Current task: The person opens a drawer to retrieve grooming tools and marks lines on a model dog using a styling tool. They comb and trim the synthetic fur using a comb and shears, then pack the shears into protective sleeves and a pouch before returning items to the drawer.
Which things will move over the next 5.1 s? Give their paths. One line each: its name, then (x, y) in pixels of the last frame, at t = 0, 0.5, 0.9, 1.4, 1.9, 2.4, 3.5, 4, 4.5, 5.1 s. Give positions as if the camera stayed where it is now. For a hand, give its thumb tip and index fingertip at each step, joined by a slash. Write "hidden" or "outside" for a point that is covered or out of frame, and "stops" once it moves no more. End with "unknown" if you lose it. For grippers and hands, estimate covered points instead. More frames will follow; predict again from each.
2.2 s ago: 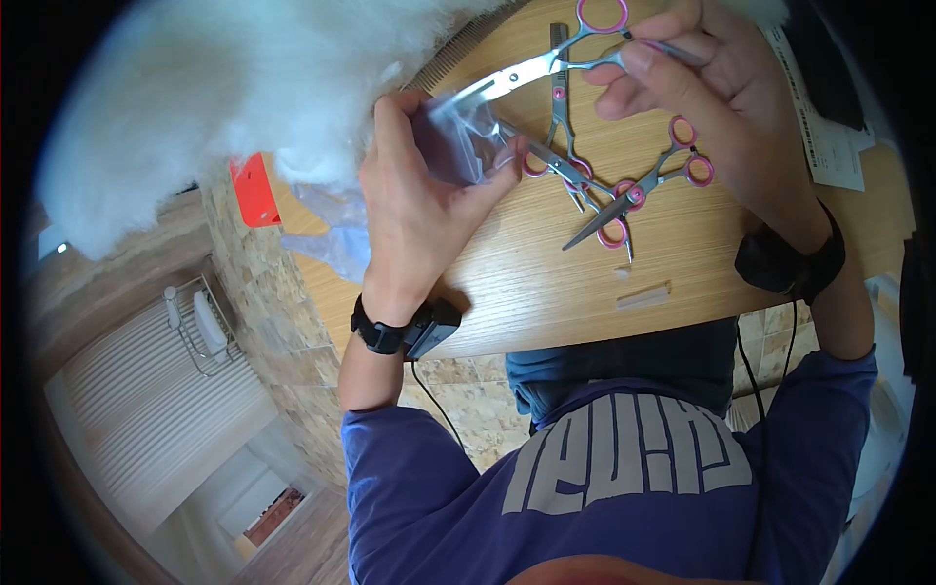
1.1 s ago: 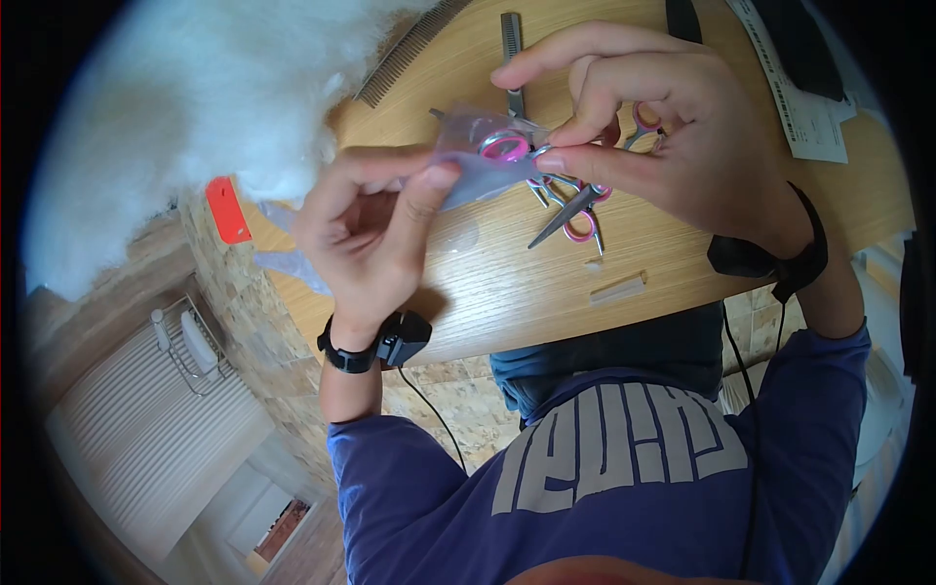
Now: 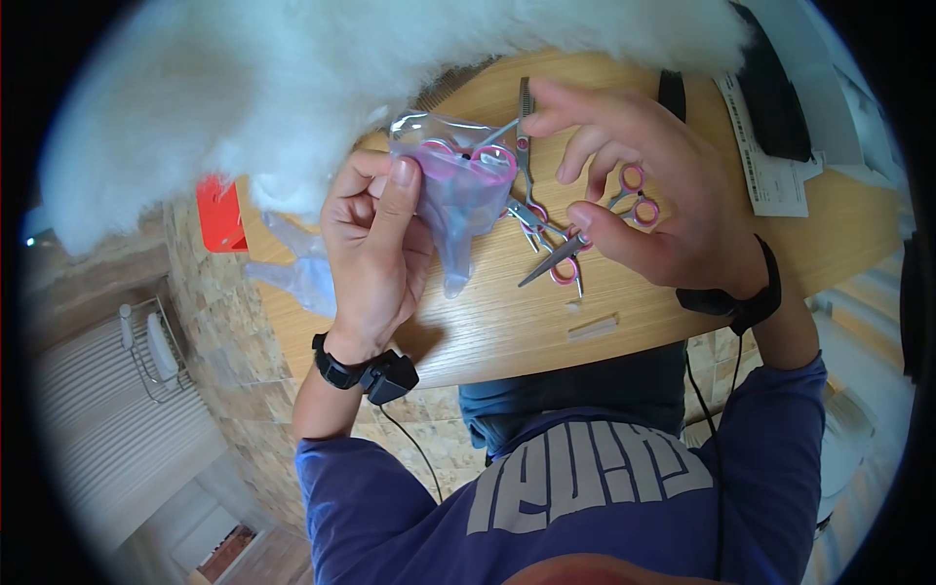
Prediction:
straight silver shears with pink rings: (459, 197) (454, 239) (471, 274) (407, 272) (466, 307) stops
translucent plastic shear sleeve: (456, 202) (457, 229) (484, 269) (404, 268) (495, 318) stops
shears with pink rings and pink screw: (581, 238) (581, 238) (581, 238) (586, 235) (578, 198) (568, 166) (552, 199) (492, 224) (491, 229) (501, 241)
translucent plastic shear sleeve: hidden hidden (354, 230) (354, 230) (354, 230) (383, 210) (438, 209) (468, 233) (464, 232) (487, 246)
left hand: (394, 165)/(404, 165) (415, 183)/(414, 188) (483, 213)/(479, 216) (522, 328)/(505, 323) (448, 249)/(461, 226) (392, 227)/(381, 188) (446, 214)/(439, 140) (494, 248)/(475, 132) (503, 243)/(473, 133) (527, 290)/(506, 161)
right hand: (584, 210)/(526, 109) (579, 265)/(498, 202) (574, 218)/(566, 197) (598, 237)/(598, 213) (602, 202)/(617, 176) (578, 192)/(602, 175) (573, 207)/(591, 193) (587, 253)/(537, 199) (579, 222)/(572, 160) (575, 221)/(575, 188)

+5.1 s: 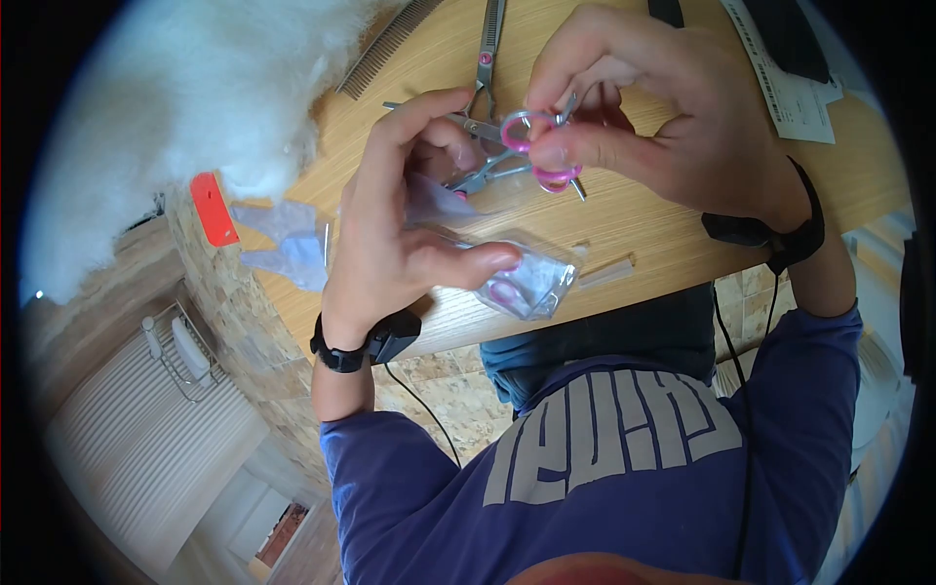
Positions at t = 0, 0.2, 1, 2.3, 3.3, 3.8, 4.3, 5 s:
shears with pink rings and pink screw: (462, 190) (475, 169) (492, 162) (508, 45) (439, 268) (493, 291) (486, 273) (473, 250)
translucent plastic shear sleeve: (436, 200) (466, 173) (494, 144) (540, 121) (450, 281) (505, 290) (501, 282) (493, 264)
left hand: (514, 241)/(463, 96) (464, 177)/(439, 106) (478, 173)/(463, 156) (502, 254)/(435, 113) (429, 275)/(424, 227) (538, 275)/(527, 240) (510, 245)/(521, 220) (628, 264)/(647, 249)
right hand: (555, 153)/(549, 113) (551, 102)/(555, 55) (548, 158)/(567, 128) (823, 369)/outside (544, 196)/(548, 168) (554, 157)/(576, 143) (573, 115)/(588, 104) (602, 129)/(602, 126)

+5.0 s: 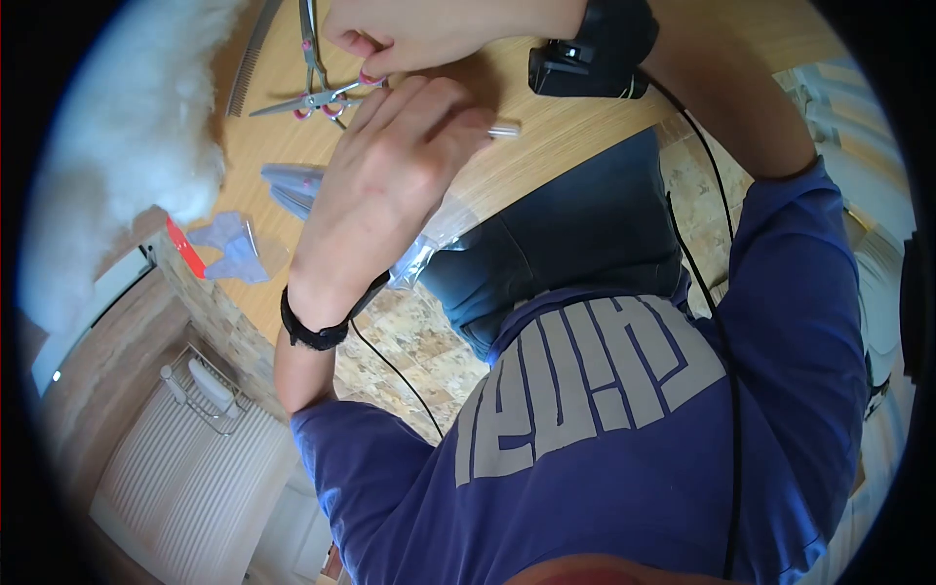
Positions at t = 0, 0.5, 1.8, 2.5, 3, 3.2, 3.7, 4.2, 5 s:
small clear plastic cap: (502, 130) (502, 130) (502, 130) (462, 109) (424, 92) (321, 111) (71, 261) hidden hidden
left hand: (469, 158)/(481, 134) (453, 106)/(457, 63) (300, 187)/(286, 162) (574, 186)/(589, 157) (425, 76)/(439, 53) (241, 99)/(248, 68) unknown
right hand: (386, 47)/(394, 45) (380, 49)/(408, 28) (365, 44)/(379, 42) unknown

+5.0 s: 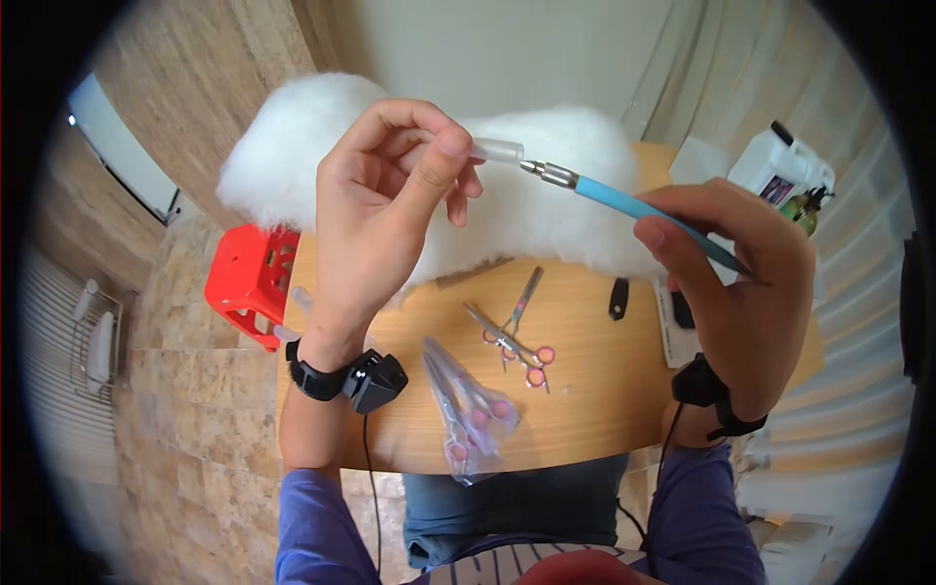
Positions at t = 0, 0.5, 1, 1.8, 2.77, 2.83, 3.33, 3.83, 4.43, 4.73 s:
small clear plastic cap: (496, 151) (472, 165) (495, 175) (519, 230) (476, 177) (490, 176) (500, 202) (511, 230) (476, 317) (510, 317)
blue pen-shaped styling tool: (636, 208) (625, 212) (629, 202) (612, 233) (583, 173) (584, 173) (672, 173) (588, 254) (541, 299) (557, 306)
left hand: (460, 135)/(456, 134) (465, 141)/(463, 142) (491, 173)/(481, 165) (539, 235)/(524, 214) (485, 183)/(487, 161) (489, 185)/(490, 160) (535, 212)/(514, 191) (547, 239)/(533, 216) (337, 381)/(346, 338) (335, 362)/(345, 343)
right hand: (652, 222)/(656, 207) (642, 224)/(646, 214) (635, 215)/(637, 196) (634, 196)/(628, 198) (631, 176)/(634, 185) (557, 167)/(561, 176) (724, 274)/(723, 269) (652, 301)/(649, 288) (584, 293)/(576, 279) (591, 304)/(589, 295)

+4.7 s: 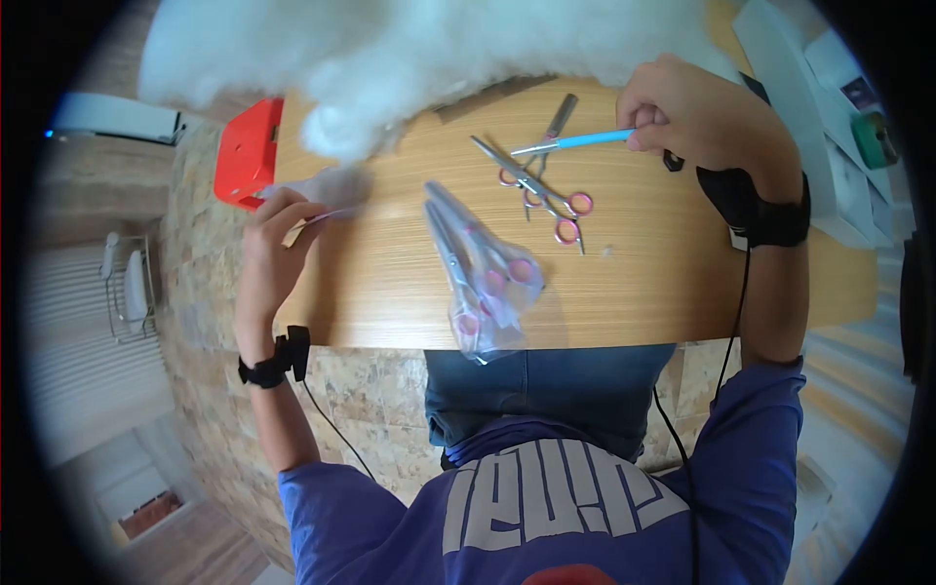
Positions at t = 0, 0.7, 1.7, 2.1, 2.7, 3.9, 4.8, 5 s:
curved silver shears with pink rings: (529, 181) (529, 181) (521, 173) (536, 183) (544, 171) (575, 144) (569, 149) (559, 163)
translucent plastic shear sleeve: (329, 193) (473, 154) (445, 145) (432, 139) (426, 133) (429, 171) (444, 195) (449, 200)
small clear plastic cap: (529, 149) (573, 143) (556, 150) stops
blue pen-shaped styling tool: (597, 139) (578, 153) (608, 130) stops
left hand: (318, 228)/(324, 204) (463, 160)/(460, 144) (442, 152)/(434, 132) (449, 146)/(434, 134) (446, 144)/(407, 139) (454, 164)/(438, 157) (470, 197)/(459, 189) (472, 207)/(466, 188)
right hand: (644, 141)/(640, 130) (602, 162)/(603, 145) (572, 213)/(586, 194) (595, 202)/(609, 196) (607, 178)/(615, 162) (641, 165)/(647, 152) (631, 160)/(645, 146) (625, 166)/(635, 153)

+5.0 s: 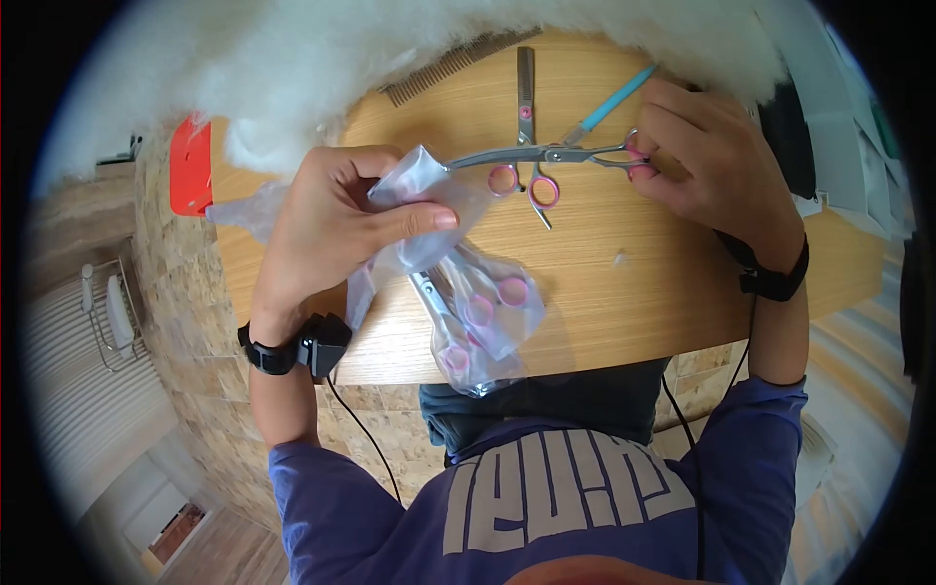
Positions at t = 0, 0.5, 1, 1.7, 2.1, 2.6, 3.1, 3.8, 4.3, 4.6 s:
curved silver shears with pink rings: (559, 154) (565, 141) (565, 141) (518, 206) (534, 217) (483, 203) (447, 222) (434, 224) (426, 221) (451, 236)
translucent plastic shear sleeve: (414, 208) (409, 207) (407, 205) (428, 223) (454, 228) (459, 224) (444, 231) (427, 211) (419, 207) (445, 223)
left hand: (444, 224)/(434, 196) (442, 209)/(426, 197) (445, 210)/(428, 201) (466, 230)/(453, 213) (492, 249)/(464, 238) (493, 215)/(477, 209) (465, 188)/(470, 170) (475, 213)/(467, 198) (462, 194)/(450, 179) (482, 219)/(465, 209)
right hand: (646, 156)/(665, 144) (650, 149)/(669, 144) (649, 148)/(672, 144) (612, 191)/(611, 173) (597, 224)/(590, 207) (574, 231)/(545, 206) (571, 251)/(516, 200) (569, 269)/(502, 224) (562, 268)/(493, 240) (564, 280)/(505, 252)

